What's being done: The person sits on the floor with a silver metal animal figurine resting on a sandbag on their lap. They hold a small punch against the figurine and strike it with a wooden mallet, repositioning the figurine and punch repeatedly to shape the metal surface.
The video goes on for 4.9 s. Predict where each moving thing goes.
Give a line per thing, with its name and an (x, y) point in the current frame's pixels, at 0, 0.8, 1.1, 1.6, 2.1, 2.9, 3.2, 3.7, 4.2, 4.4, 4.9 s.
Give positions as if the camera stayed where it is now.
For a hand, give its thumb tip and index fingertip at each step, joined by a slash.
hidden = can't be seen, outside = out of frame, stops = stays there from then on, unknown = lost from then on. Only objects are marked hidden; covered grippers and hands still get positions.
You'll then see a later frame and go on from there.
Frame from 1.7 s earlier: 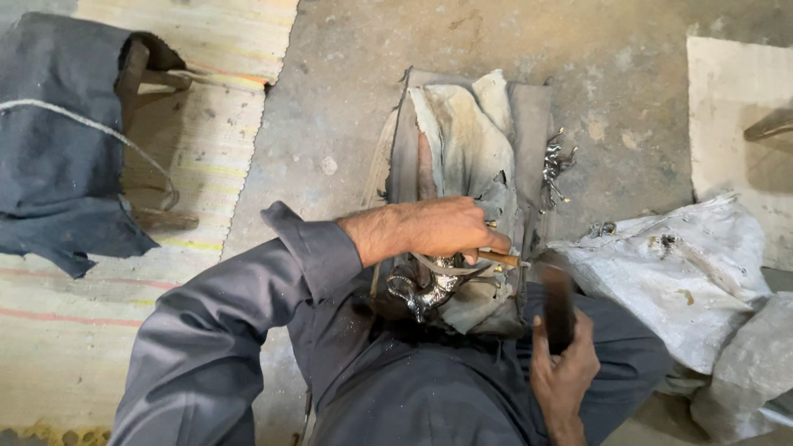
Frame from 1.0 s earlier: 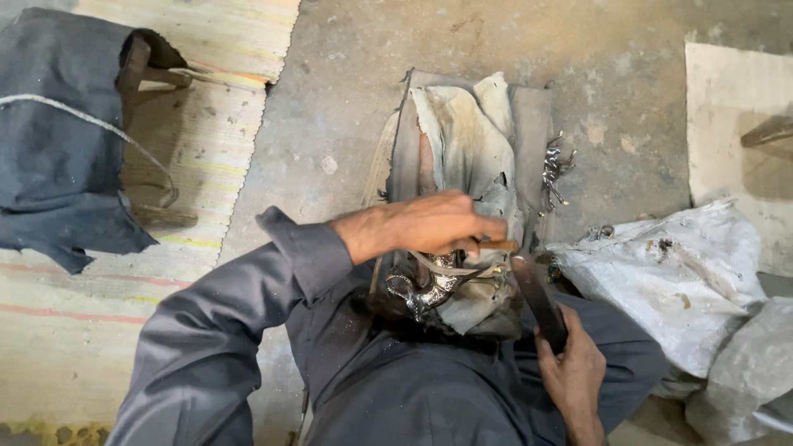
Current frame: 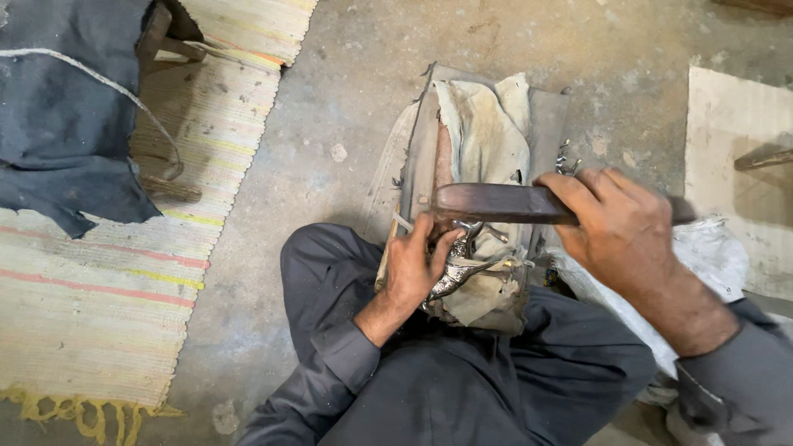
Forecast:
dark wooden mallet stick: (560, 206) (593, 190) (596, 194) (589, 177) (604, 176) (597, 179) (611, 190) (596, 199) (611, 217) (613, 221) (612, 211)
small orange-brown punch: (439, 223) (443, 222) (445, 223) (442, 216) (446, 217) (446, 211) (437, 207) (469, 213) stops
left hand: (457, 231)/(435, 226) (460, 232)/(440, 227) (459, 233)/(444, 219) (452, 231)/(443, 217) (456, 229)/(444, 216) (458, 228)/(445, 204) (452, 218)/(439, 202) (466, 227)/(470, 202) stops
right hand: (558, 215)/(544, 181) (575, 189)/(554, 176) (574, 203)/(554, 174) (577, 191)/(560, 156) (586, 186)/(560, 156) (578, 185)/(556, 159) (585, 204)/(562, 175) (589, 215)/(583, 183) (597, 224)/(592, 195) (599, 231)/(596, 200) (598, 221)/(602, 193)

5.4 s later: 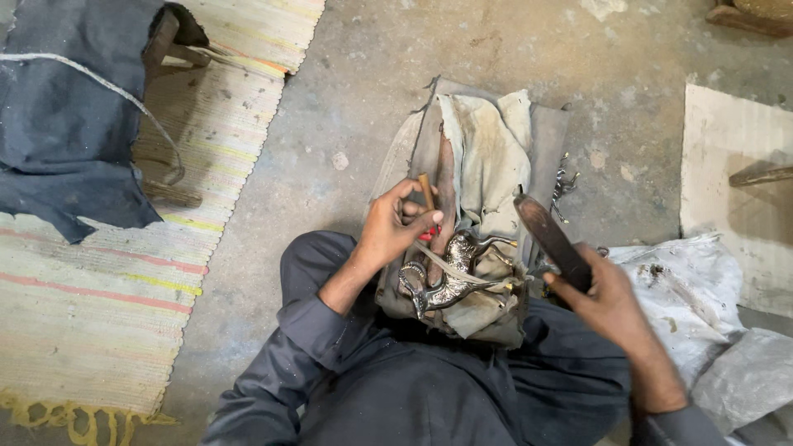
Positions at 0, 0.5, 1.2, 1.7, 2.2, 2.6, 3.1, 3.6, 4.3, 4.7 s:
dark wooden mallet stick: (564, 258) (533, 275) (539, 232) (562, 163) (592, 168) (567, 162) (547, 139) (573, 188) (592, 172) (575, 169)
small orange-brown punch: (429, 203) (461, 209) (441, 215) (443, 217) (447, 220) (447, 218) (445, 221) (445, 232) (449, 224) (451, 225)
left hand: (437, 217)/(433, 194) (462, 229)/(465, 197) (457, 227)/(436, 211) (458, 232)/(439, 214) (463, 235)/(441, 224) (464, 232)/(442, 224) (457, 236)/(437, 226) (463, 248)/(444, 234) (464, 241)/(443, 223) (465, 242)/(444, 226)
right hand: (546, 277)/(560, 263) (511, 288)/(516, 289) (531, 252)/(539, 229) (549, 174)/(525, 151) (562, 178)/(533, 152) (563, 183)/(534, 152) (550, 169)/(533, 138) (562, 208)/(532, 178) (562, 186)/(537, 154) (570, 184)/(546, 163)

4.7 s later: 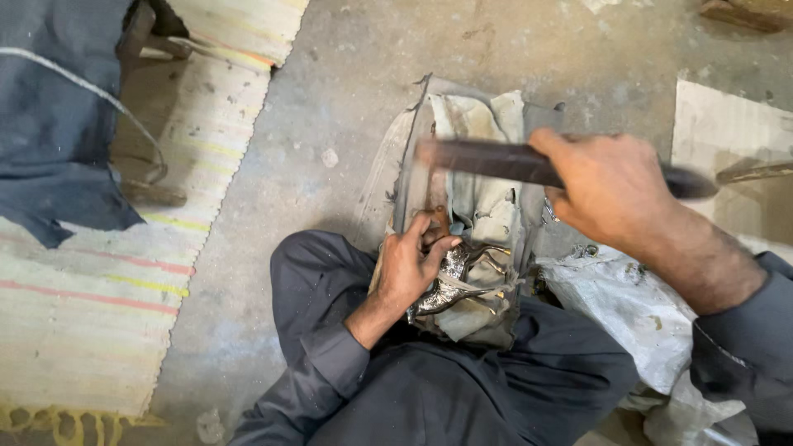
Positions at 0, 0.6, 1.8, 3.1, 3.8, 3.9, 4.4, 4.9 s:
dark wooden mallet stick: (566, 168) (593, 176) (559, 266) (566, 284) (571, 292) (571, 297) (586, 252) (578, 263)
small orange-brown punch: (442, 223) (436, 222) (483, 241) (478, 248) (476, 248) (474, 238) stops
left hand: (456, 240)/(435, 223) (452, 240)/(433, 225) (471, 257)/(493, 231) (465, 259)/(484, 240) (462, 261)/(480, 242) (467, 254)/(483, 229) (474, 252)/(478, 224) (472, 252)/(480, 223)
right hand: (561, 183)/(537, 162) (567, 184)/(541, 159) (538, 277)/(556, 260) (558, 279)/(573, 266) (564, 303)/(568, 272) (559, 307)/(563, 278) (559, 263)/(578, 247) (570, 269)/(582, 252)

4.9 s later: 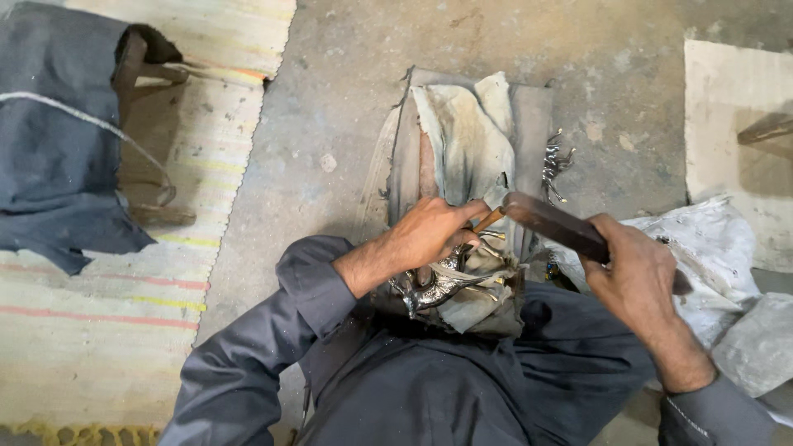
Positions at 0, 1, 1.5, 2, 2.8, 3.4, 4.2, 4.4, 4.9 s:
dark wooden mallet stick: (592, 243) (595, 257) (585, 211) (598, 214) (603, 228) (575, 202) (598, 201) stops
small orange-brown punch: (483, 223) (475, 212) (480, 213) (481, 214) (481, 222) (471, 207) stops
left hand: (480, 242)/(485, 212) (477, 228)/(477, 200) (481, 233)/(478, 205) (481, 232)/(479, 205) (481, 240)/(480, 209) (479, 226)/(467, 196) stops
right hand: (585, 249)/(596, 230) (580, 270)/(582, 243) (570, 218)/(582, 192) (583, 226)/(587, 195) (584, 228)/(593, 206) (557, 217)/(572, 192) (576, 208)/(578, 185) (576, 206)/(583, 182) (577, 203)/(576, 174)

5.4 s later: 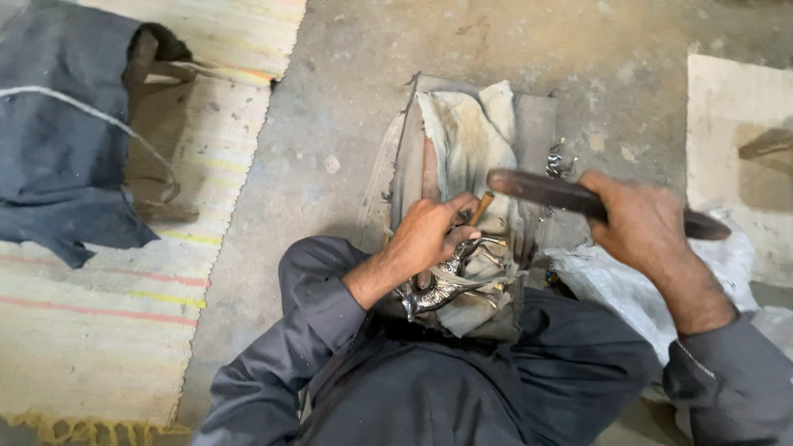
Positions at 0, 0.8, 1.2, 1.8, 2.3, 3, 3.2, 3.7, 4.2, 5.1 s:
dark wooden mallet stick: (607, 206) (596, 197) (598, 217) (591, 226) (598, 231) (604, 229) (591, 243) (591, 255) (558, 271) (603, 252)
small orange-brown punch: (478, 213) (475, 215) (480, 217) (481, 221) (482, 224) (481, 229) (486, 229) stops
left hand: (481, 231)/(476, 204) (478, 233)/(471, 209) (480, 234)/(477, 207) (481, 238)/(482, 207) (481, 241)/(480, 215) (477, 244)/(483, 216) (474, 241)/(484, 217) (476, 247)/(491, 218) (480, 246)/(496, 216) (478, 251)/(494, 223)
right hand: (590, 216)/(588, 190) (585, 215)/(587, 191) (584, 223)/(591, 203) (581, 229)/(592, 210) (586, 235)/(594, 218) (568, 244)/(587, 234) (587, 251)/(592, 229) (586, 263)/(595, 240) (542, 292)/(551, 275) (581, 259)/(597, 235)

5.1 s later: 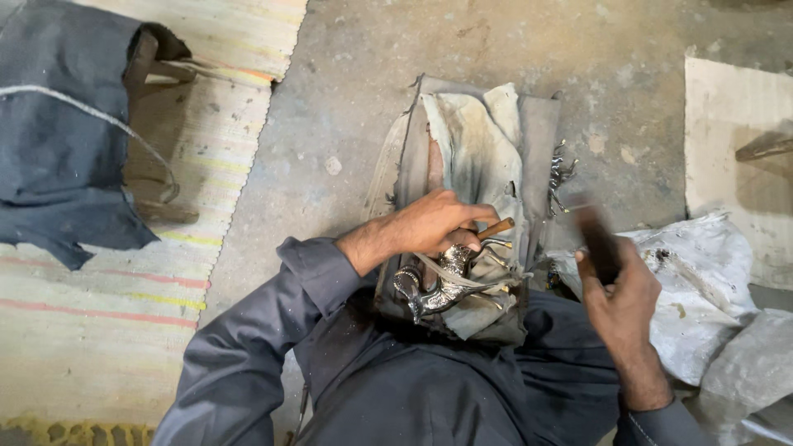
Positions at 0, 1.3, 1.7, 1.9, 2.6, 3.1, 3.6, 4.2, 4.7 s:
dark wooden mallet stick: (603, 254) (585, 273) (586, 277) (593, 282) (603, 243) (587, 261) (570, 260) (581, 262) (592, 261)
right hand: (582, 261)/(598, 237) (579, 281)/(593, 261) (581, 277)/(598, 262) (585, 281)/(602, 260) (572, 258)/(589, 246) (578, 268)/(590, 248) (556, 277)/(573, 261) (570, 266)/(583, 251) (583, 267)/(599, 252)

